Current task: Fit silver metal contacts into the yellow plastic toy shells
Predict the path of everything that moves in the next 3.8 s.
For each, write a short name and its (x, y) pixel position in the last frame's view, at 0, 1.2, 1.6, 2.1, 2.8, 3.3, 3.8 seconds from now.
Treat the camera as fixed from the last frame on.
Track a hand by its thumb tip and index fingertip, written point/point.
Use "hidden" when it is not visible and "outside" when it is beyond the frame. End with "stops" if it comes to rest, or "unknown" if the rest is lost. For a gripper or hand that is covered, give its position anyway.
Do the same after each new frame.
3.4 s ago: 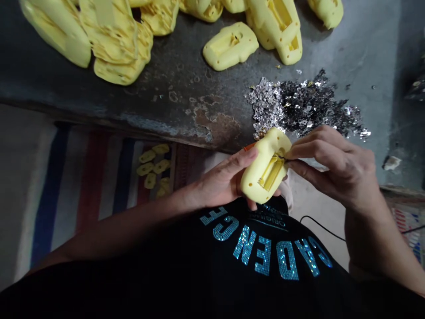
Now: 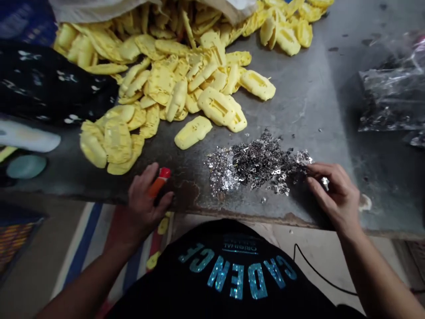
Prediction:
yellow plastic toy shell: (216, 106) (218, 109) (190, 125) (197, 200) (207, 238) (213, 218) (218, 217)
left hand: (177, 190)/(172, 172) (182, 199)/(181, 189) (161, 188)/(162, 166) (169, 202)/(196, 167) (194, 215)/(227, 214) (204, 194)/(233, 196) (211, 194)/(240, 195)
right hand: (309, 180)/(312, 168) (229, 125)/(232, 95) (209, 150)/(207, 108) (213, 215)/(196, 174) (227, 246)/(218, 210) (285, 191)/(284, 188) (305, 201)/(303, 202)

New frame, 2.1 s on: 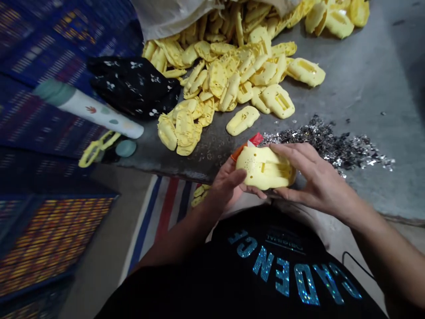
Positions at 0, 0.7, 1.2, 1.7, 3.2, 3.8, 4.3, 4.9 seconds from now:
yellow plastic toy shell: (266, 168) (269, 205) (271, 190) (272, 191) (277, 200) (272, 206) (273, 208) (269, 209)
small silver metal contact: hidden hidden hidden (356, 187) (337, 185) (292, 185) (291, 188) hidden
left hand: (243, 168)/(253, 146) (254, 186)/(277, 193) (262, 170)/(287, 175) (266, 171)/(288, 177) (273, 176)/(294, 175) (273, 183)/(300, 178) (271, 182)/(297, 176) (271, 204)/(288, 185)
right hand: (272, 188)/(264, 146) (290, 214)/(281, 181) (336, 177)/(334, 175) (362, 188)/(359, 190) (341, 188)/(340, 190) (298, 193)/(290, 192) (302, 196)/(287, 191) (289, 197)/(286, 186)

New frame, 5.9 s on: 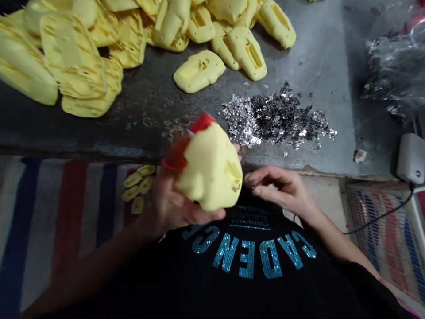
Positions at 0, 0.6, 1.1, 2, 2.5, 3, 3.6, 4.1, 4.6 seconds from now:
yellow plastic toy shell: (246, 180) (232, 155) (249, 174) (250, 174) (251, 174) (250, 174) (247, 177) (247, 176) (252, 176)
small silver metal contact: hidden (245, 178) (251, 195) hidden hidden hidden hidden hidden hidden
small silver metal contact: hidden hidden (268, 164) (257, 159) (258, 160) (254, 160) (250, 163) hidden hidden
right hand: (255, 186)/(251, 182) (286, 156)/(285, 157) (270, 169)/(275, 167) (260, 162)/(264, 161) (262, 160)/(265, 159) (260, 160)/(261, 163) (259, 180)/(243, 165) (260, 178)/(244, 171) (267, 173)/(257, 173)

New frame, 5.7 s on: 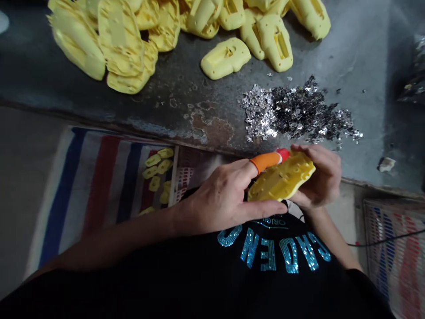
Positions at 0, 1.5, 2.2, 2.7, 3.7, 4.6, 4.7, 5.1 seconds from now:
yellow plastic toy shell: (282, 179) (279, 160) (283, 161) (237, 147) (256, 155) (255, 154) (255, 155) (257, 158)
small silver metal contact: hidden hidden hidden (229, 168) (253, 174) (251, 174) (252, 175) (256, 179)
left hand: (285, 210)/(282, 160) (276, 199)/(283, 158) (277, 191)/(281, 137) (215, 114)/(256, 133) (246, 130)/(271, 141) (245, 131)/(268, 138) (245, 129)/(268, 139) (250, 136)/(270, 141)
right hand: (281, 186)/(310, 152) (283, 185)/(317, 143) (265, 169)/(279, 137) (300, 142)/(302, 134) (304, 146)/(301, 148) (316, 147)/(313, 145) (306, 150)/(307, 147) (298, 146)/(298, 146)

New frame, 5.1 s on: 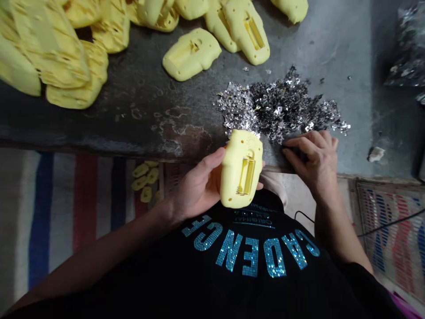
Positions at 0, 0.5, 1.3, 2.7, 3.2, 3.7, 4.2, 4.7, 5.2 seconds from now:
yellow plastic toy shell: (241, 168) (245, 176) (244, 185) (117, 186) hidden hidden hidden hidden hidden
yellow plastic toy shell: (192, 54) (192, 54) (192, 54) (192, 54) (164, 60) (243, 159) (235, 157) (236, 160) (248, 177)
small silver metal contact: (241, 191) (246, 200) hidden hidden hidden hidden hidden hidden hidden
small silver metal contact: (282, 147) (264, 167) (249, 173) hidden hidden hidden hidden hidden hidden
small silver metal contact: hidden hidden hidden hidden hidden hidden hidden (329, 137) (284, 155)
left hand: (228, 146)/(254, 146) (230, 148)/(262, 157) (235, 151)/(269, 152) (100, 199)/(103, 181) (113, 167)/(131, 151) (237, 196)/(240, 146) (218, 119)/(257, 138) (233, 133)/(258, 143) (250, 144)/(276, 161)
right hand: (286, 146)/(287, 146) (267, 170)/(262, 168) (261, 179)/(254, 181) (209, 91)/(188, 71) (190, 88)/(142, 35) (235, 191)/(243, 137) (322, 136)/(322, 136) (330, 143)/(328, 136) (289, 164)/(286, 161)

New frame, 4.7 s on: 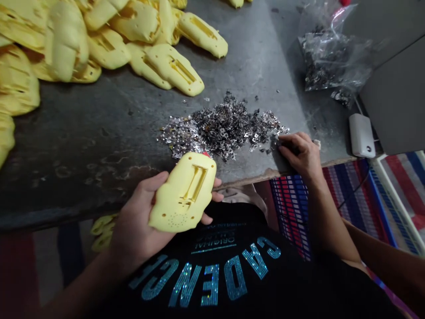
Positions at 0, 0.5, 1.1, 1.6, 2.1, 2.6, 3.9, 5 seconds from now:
yellow plastic toy shell: (185, 192) (198, 206) (194, 214) (193, 216) (198, 214) (194, 219) (119, 216) (174, 189)
small silver metal contact: (277, 142) (226, 175) (214, 180) (218, 183) (214, 185) hidden (167, 224) (179, 210)
left hand: (173, 168)/(207, 168) (191, 175)/(228, 179) (191, 185)/(219, 176) (193, 186)/(221, 181) (187, 186)/(220, 171) (187, 199)/(209, 172) (140, 247)/(144, 179) (142, 178)/(200, 167)
right hand: (279, 146)/(276, 140) (234, 181)/(227, 181) (225, 184)/(210, 186) (230, 187)/(214, 189) (232, 191)/(208, 186) (219, 195)/(208, 175) (214, 195)/(212, 190) (251, 164)/(247, 161)

